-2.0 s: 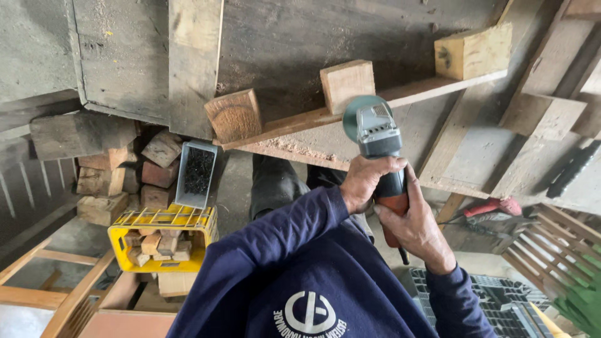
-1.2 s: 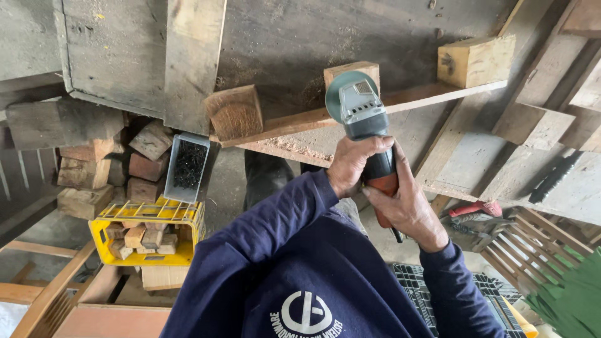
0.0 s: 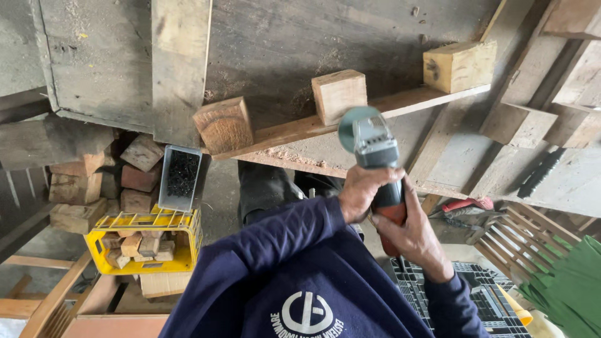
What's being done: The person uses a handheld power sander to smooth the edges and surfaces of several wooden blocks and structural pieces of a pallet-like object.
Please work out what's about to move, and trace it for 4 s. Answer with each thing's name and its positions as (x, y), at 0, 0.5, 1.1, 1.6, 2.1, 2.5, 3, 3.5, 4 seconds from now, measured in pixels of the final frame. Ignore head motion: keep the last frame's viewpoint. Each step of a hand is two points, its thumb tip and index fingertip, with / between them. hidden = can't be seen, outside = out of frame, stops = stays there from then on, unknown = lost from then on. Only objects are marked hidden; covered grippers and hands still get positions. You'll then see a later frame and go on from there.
grey and orange angle grinder with sanding disc: (380, 166) (387, 147) (379, 151) (396, 164) (382, 173) (373, 176) (373, 175) (382, 179) (375, 174)
left hand: (399, 172)/(396, 166) (406, 155)/(403, 153) (399, 161)/(396, 157) (415, 171)/(412, 165) (404, 177)/(399, 171) (394, 183)/(391, 176) (395, 180)/(392, 174) (402, 182)/(400, 176) (392, 188)/(388, 180)
right hand: (374, 216)/(401, 168) (382, 204)/(406, 155) (379, 206)/(403, 156) (391, 215)/(412, 169) (383, 220)/(404, 171) (374, 225)/(395, 175) (375, 225)/(394, 175) (381, 225)/(399, 179) (367, 226)/(390, 182)

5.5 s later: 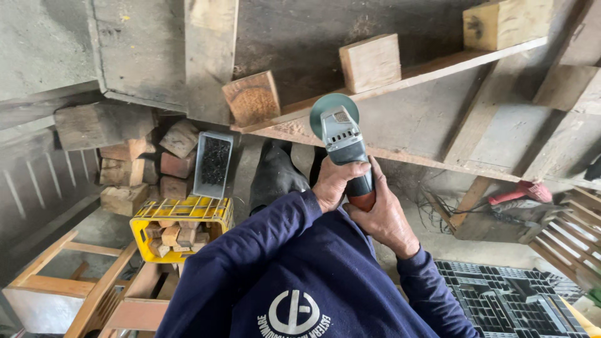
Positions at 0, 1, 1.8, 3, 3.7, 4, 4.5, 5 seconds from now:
grey and orange angle grinder with sanding disc: (349, 157) (458, 129) (268, 175) (318, 163) (282, 166) (271, 165) (258, 164) (254, 139)
left hand: (365, 167)/(364, 157) (477, 146)/(473, 131) (283, 184)/(283, 173) (332, 177)/(335, 165) (296, 173)/(299, 165) (286, 171)/(288, 164) (273, 166)/(277, 160) (266, 150)/(272, 146)
right hand: (347, 207)/(374, 154) (430, 178)/(460, 141) (271, 225)/(293, 171) (309, 214)/(337, 166) (273, 220)/(303, 168) (269, 222)/(297, 166) (256, 217)/(282, 160) (258, 204)/(285, 148)

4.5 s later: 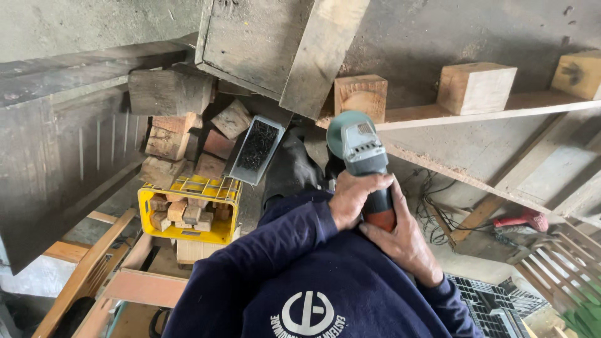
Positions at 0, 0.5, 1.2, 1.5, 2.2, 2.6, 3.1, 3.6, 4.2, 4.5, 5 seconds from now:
grey and orange angle grinder with sanding disc: (368, 169) (369, 145) (373, 149) (381, 155) (391, 159) (396, 155) (398, 141) (400, 164) (401, 166) (398, 172) (391, 167)
left hand: (389, 175)/(386, 168) (388, 159)/(387, 154) (394, 162)/(392, 156) (403, 164)/(400, 154) (416, 165)/(411, 157) (421, 165)/(416, 157) (419, 154)/(417, 151) (423, 172)/(419, 165) (424, 179)/(421, 171) (421, 181)/(418, 173) (414, 178)/(412, 172)
right hand: (363, 221)/(393, 169) (365, 207)/(394, 157) (371, 210)/(398, 157) (375, 212)/(406, 159) (385, 210)/(417, 160) (390, 209)/(421, 160) (394, 202)/(422, 154) (395, 217)/(423, 168) (396, 222)/(426, 175) (396, 226)/(423, 175) (391, 224)/(419, 174)

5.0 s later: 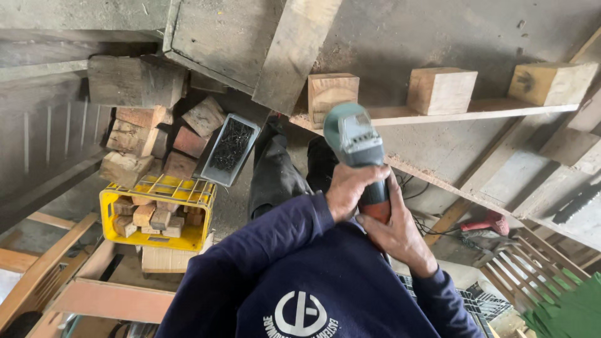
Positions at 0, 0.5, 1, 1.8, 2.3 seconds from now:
grey and orange angle grinder with sanding disc: (363, 161) (360, 170) (421, 156) (381, 155) (353, 149)
left hand: (384, 172)/(383, 167) (381, 176)/(379, 166) (440, 177)/(437, 163) (400, 164)/(401, 155) (375, 161)/(377, 150)
right hand: (362, 219)/(390, 170) (358, 220)/(383, 170) (393, 205)/(424, 167) (379, 201)/(403, 151) (363, 202)/(381, 146)

